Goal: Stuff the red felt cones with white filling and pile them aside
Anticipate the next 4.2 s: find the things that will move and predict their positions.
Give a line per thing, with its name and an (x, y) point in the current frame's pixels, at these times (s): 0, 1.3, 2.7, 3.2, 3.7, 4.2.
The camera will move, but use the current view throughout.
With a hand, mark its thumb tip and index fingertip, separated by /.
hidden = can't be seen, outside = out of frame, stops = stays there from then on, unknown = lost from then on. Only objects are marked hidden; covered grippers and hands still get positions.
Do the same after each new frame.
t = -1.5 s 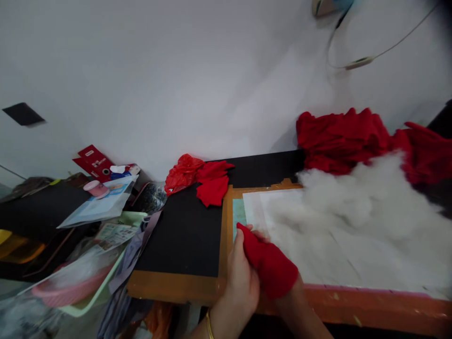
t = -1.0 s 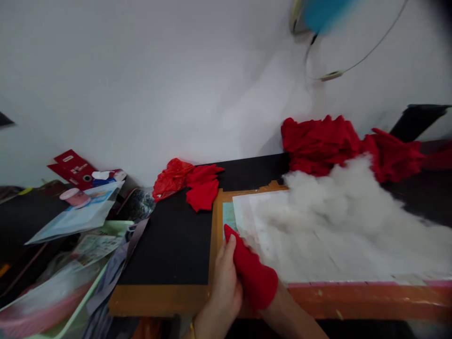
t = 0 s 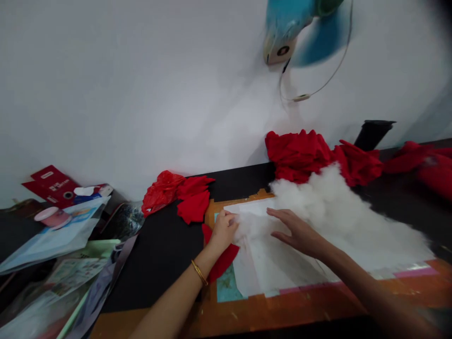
tuft of white filling: (250, 226) (253, 230) (253, 230) (253, 227) (269, 241) (265, 237)
left hand: (238, 224)/(243, 221) (241, 226)/(242, 224) (245, 224)/(245, 226) (248, 232)/(246, 216) (258, 240)/(264, 237) (261, 243)/(265, 231)
right hand: (276, 231)/(267, 214) (266, 217)/(270, 219) (262, 223)/(259, 217) (272, 224)/(267, 208) (281, 238)/(278, 233) (274, 234)/(270, 229)

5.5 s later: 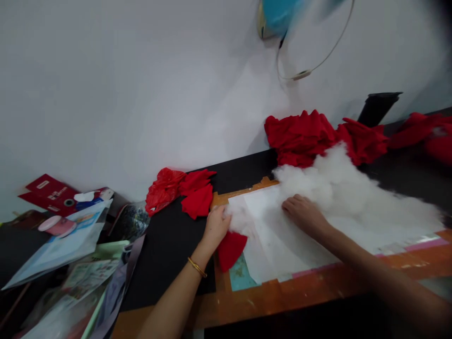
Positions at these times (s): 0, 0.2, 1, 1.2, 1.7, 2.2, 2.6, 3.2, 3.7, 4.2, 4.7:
red felt cone: (230, 250) (230, 250) (230, 250) (230, 250) (230, 250) (230, 250) (230, 250) (230, 250) (227, 244) (238, 240) (258, 243)
tuft of white filling: (240, 219) (246, 218) (241, 218) (247, 223) (247, 223) (255, 233) (252, 225) (253, 232) (259, 226) (248, 245) (271, 265)
left hand: (230, 216)/(232, 214) (240, 221)/(237, 203) (230, 218)/(223, 206) (249, 220)/(244, 210) (245, 224)/(242, 205) (252, 232)/(254, 228) (239, 227)/(241, 232) (243, 229)/(250, 228) (228, 268)/(231, 260) (233, 231)/(236, 231) (255, 257)/(257, 251)
right hand: (284, 210)/(284, 215) (274, 216)/(267, 207) (265, 218)/(259, 208) (253, 222)/(249, 222) (265, 228)/(249, 217) (261, 236)/(253, 215) (270, 222)/(268, 227) (254, 230)/(245, 216) (263, 220)/(253, 220) (250, 247)/(241, 245) (255, 235)/(251, 236)

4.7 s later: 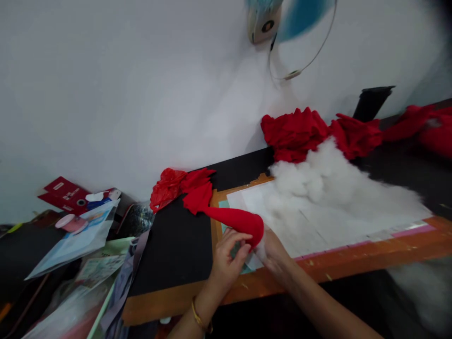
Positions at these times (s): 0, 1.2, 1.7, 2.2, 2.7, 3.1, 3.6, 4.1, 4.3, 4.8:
red felt cone: (242, 223) (237, 238) (242, 239) (238, 240) (242, 240) (232, 237) (227, 235) (225, 236) (224, 236) (220, 232)
tuft of white filling: (261, 249) hidden hidden hidden hidden hidden (239, 241) (234, 240) (232, 239) (236, 239)
left hand: (247, 242)/(248, 237) (239, 226)/(218, 218) (249, 234)/(231, 222) (235, 224)/(228, 220) (244, 230)/(238, 224) (223, 223)/(225, 221) (221, 223)/(227, 223) unknown
right hand: (247, 223)/(244, 224) (238, 239)/(232, 229) (241, 239)/(232, 234) (243, 255)/(235, 239) unknown

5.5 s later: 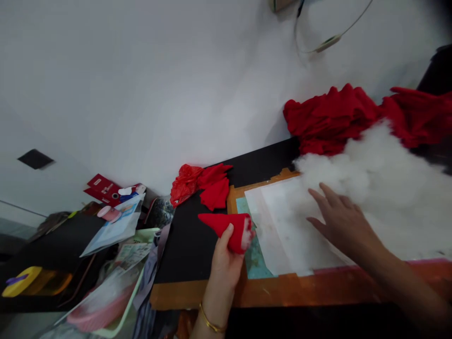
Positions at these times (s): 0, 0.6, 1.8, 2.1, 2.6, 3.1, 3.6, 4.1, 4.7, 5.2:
red felt cone: (230, 230) (254, 229) (262, 238) (259, 230) (258, 236) (266, 236) (260, 233) (277, 244) (269, 227) outside
left hand: (233, 224)/(236, 218) (267, 239)/(264, 235) (255, 259)/(259, 232) (261, 257)/(267, 231) (250, 222)/(257, 220) (269, 227)/(265, 222) (276, 244)/(269, 231) (286, 258)/(289, 259) (287, 242)/(282, 237) unknown
right hand: (310, 211)/(308, 196) (267, 232)/(264, 225) (284, 247)/(269, 245) (276, 247)/(260, 237) (280, 243)/(266, 239) (280, 241)/(280, 245) (285, 238)/(274, 221) (274, 230)/(260, 235) (270, 235)/(263, 232) outside

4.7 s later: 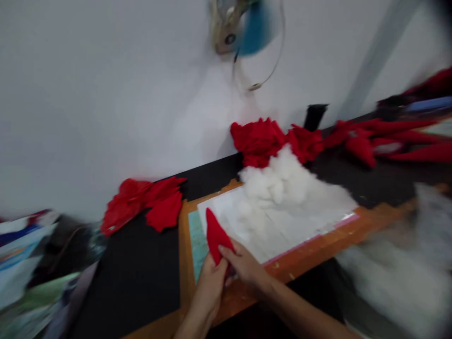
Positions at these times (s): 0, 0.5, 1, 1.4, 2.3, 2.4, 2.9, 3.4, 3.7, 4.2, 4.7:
red felt cone: (218, 239) (357, 234) hidden hidden hidden hidden hidden hidden hidden hidden hidden
red felt cone: (165, 213) (165, 213) (165, 213) (165, 213) (192, 233) (205, 238) (199, 230) (199, 230) (199, 230) (207, 232) (210, 235)
tuft of white filling: hidden hidden hidden hidden hidden hidden (243, 230) (236, 222) (236, 222) (229, 226) (235, 234)
right hand: (217, 247)/(213, 245) (360, 231)/(351, 220) outside (277, 222)/(267, 220) (245, 208)/(242, 200) (245, 226)/(236, 213) (250, 225)/(248, 226) (246, 218)/(236, 208) (245, 218)/(242, 221) (241, 227)/(236, 202) (244, 235)/(241, 237)

